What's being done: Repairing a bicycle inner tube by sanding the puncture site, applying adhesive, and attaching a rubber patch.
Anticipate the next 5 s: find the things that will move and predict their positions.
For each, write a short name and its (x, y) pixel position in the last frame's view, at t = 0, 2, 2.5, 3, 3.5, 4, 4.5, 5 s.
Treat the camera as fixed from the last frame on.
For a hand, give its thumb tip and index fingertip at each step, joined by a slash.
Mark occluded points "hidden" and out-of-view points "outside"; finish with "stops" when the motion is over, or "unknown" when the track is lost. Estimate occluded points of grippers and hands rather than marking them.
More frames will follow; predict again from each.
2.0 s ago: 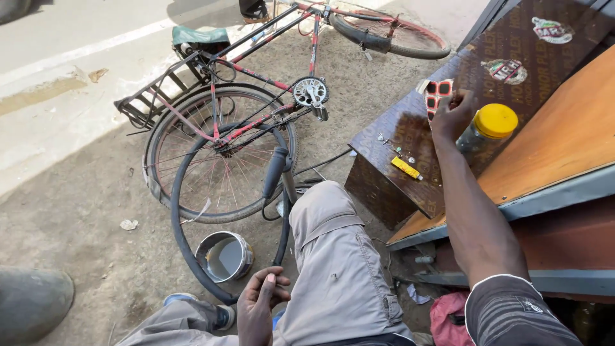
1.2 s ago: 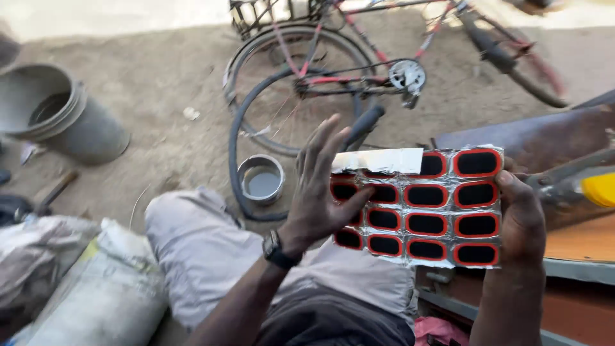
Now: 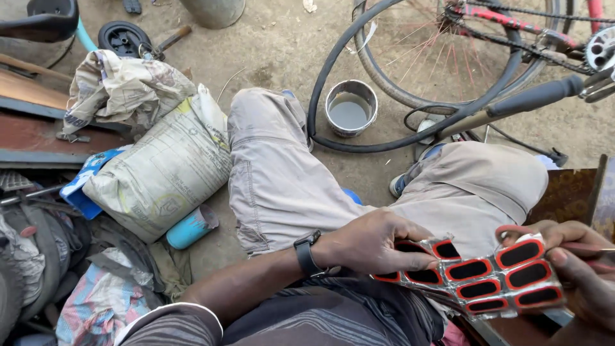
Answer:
red-handled scissors: (572, 246) hidden hidden (411, 152) (360, 156) (362, 151) (368, 149) (366, 159)
foil sheet of rubber patches: (476, 277) hidden (374, 134) (359, 102) (343, 88) (338, 77) (342, 81) (341, 94)

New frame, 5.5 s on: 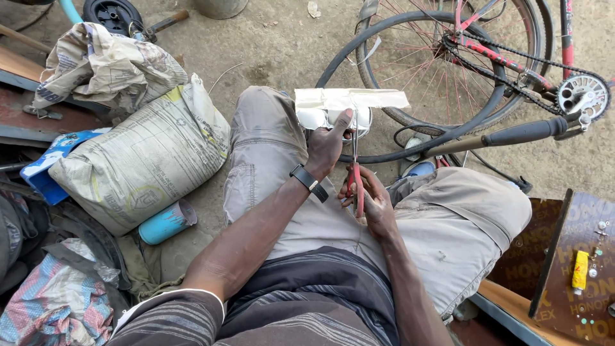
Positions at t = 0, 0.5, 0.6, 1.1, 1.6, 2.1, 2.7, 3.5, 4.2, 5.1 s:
red-handled scissors: (356, 165) (363, 155) (364, 156) (366, 156) (367, 154) (370, 154) (371, 151) (370, 179) (447, 256) (431, 298)
foil sheet of rubber patches: (346, 106) (350, 113) (349, 113) (354, 116) (359, 110) (364, 109) (369, 111) (360, 101) (450, 158) (458, 244)
left hand: (353, 105)/(354, 132) (366, 119)/(360, 138) (368, 120)/(361, 139) (363, 131)/(361, 145) (364, 128)/(361, 147) (368, 133)/(363, 150) (371, 134)/(364, 148) (352, 122)/(350, 126) (420, 182)/(417, 179) (426, 251)/(431, 235)
right hand: (353, 183)/(350, 166) (359, 175)/(359, 157) (360, 175)/(359, 158) (364, 177)/(360, 159) (363, 175)/(362, 157) (366, 174)/(364, 157) (367, 172)/(366, 155) (374, 199)/(369, 177) (462, 290)/(435, 249) (439, 327)/(422, 315)

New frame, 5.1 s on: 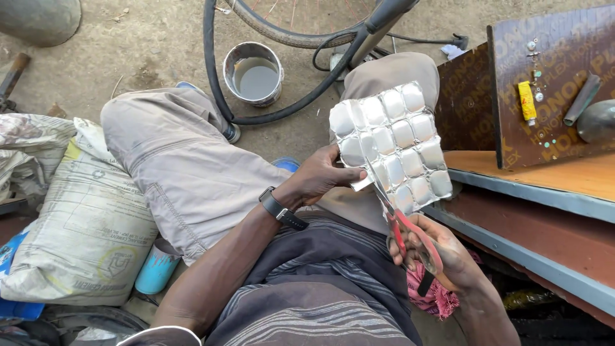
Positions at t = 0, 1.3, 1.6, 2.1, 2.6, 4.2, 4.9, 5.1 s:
red-handled scissors: (394, 211) (385, 201) (384, 201) (383, 200) (384, 204) (422, 142) (490, 129) (597, 81)
foil sheet of rubber patches: (392, 149) (388, 143) (390, 143) (390, 144) (390, 151) (387, 150) (456, 144) (562, 75)
single red-edged rubber patch: hidden hidden hidden hidden hidden (341, 165) (413, 156) (422, 141)
left hand: (364, 174)/(367, 153) (364, 176)/(366, 157) (363, 176)/(365, 167) (360, 176)/(358, 165) (352, 180)/(366, 158) (347, 156)/(347, 134) (429, 158)/(445, 118) (435, 140)/(449, 96)
right hand: (409, 235)/(395, 230) (397, 224)/(396, 227) (394, 224)/(389, 221) (393, 223)/(393, 221) (399, 223)/(395, 225) (424, 158)/(421, 145) (472, 154)/(488, 139) (577, 89)/(592, 90)

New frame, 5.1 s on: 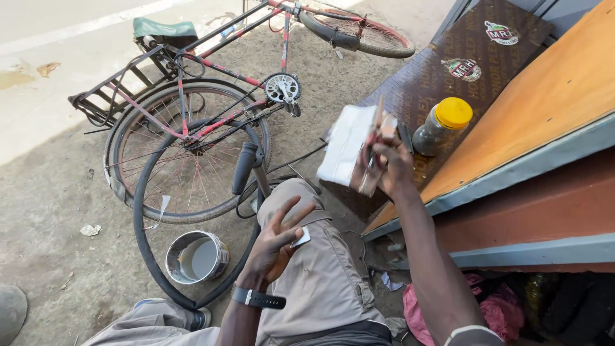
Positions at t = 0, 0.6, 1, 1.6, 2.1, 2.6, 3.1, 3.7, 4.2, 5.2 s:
red-handled scissors: (373, 139) (398, 123) (378, 127) hidden hidden hidden hidden hidden hidden hidden
foil sheet of rubber patches: (356, 147) (385, 119) (378, 122) hidden hidden hidden hidden hidden hidden hidden
single red-edged rubber patch: (301, 237) (265, 288) (259, 277) (198, 298) (207, 302) (212, 294) (217, 292) (220, 289) (222, 291) (227, 286)
left hand: (303, 233)/(299, 200) (264, 279)/(260, 255) (254, 274)/(248, 253) (204, 296)/(180, 291) (199, 302)/(199, 290) (203, 299)/(197, 291) (208, 296)/(201, 290) (208, 298)/(205, 286) (215, 297)/(205, 286) (225, 289)/(227, 285)
right hand: (374, 145)/(384, 140) (403, 116)/(408, 116) (353, 145)/(352, 136) (214, 292)/(213, 284) (208, 302)/(205, 301) (220, 287)/(218, 286) (220, 285)/(221, 285) (224, 280)/(225, 281) (223, 281)/(225, 282) (221, 282)/(221, 270)

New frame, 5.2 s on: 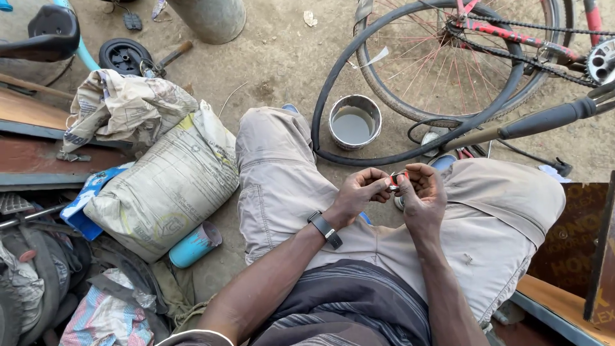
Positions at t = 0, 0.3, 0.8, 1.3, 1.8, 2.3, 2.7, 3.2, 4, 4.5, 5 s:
single red-edged rubber patch: (395, 182) (393, 181) (387, 176) (386, 169) (383, 166) (380, 165) (381, 166) (382, 169) (385, 176) (389, 176) (391, 171)
left hand: (389, 181)/(391, 179) (388, 178)/(389, 176) (381, 170)/(384, 171) (380, 168)/(382, 169) (381, 170)/(382, 170) (381, 171)/(382, 172) (383, 172)/(385, 173) (383, 171)/(385, 173) (383, 171)/(386, 176) (380, 173)/(384, 174) (379, 169)/(384, 168)
right hand: (400, 175)/(409, 167) (400, 172)/(409, 164) (395, 168)/(403, 162) (391, 172)/(393, 167) (384, 175)/(385, 167) (385, 173)/(384, 167) (388, 172)/(387, 172) (390, 174)/(389, 173) (392, 174)/(390, 173) (396, 172)/(395, 172) (403, 173)/(400, 172)

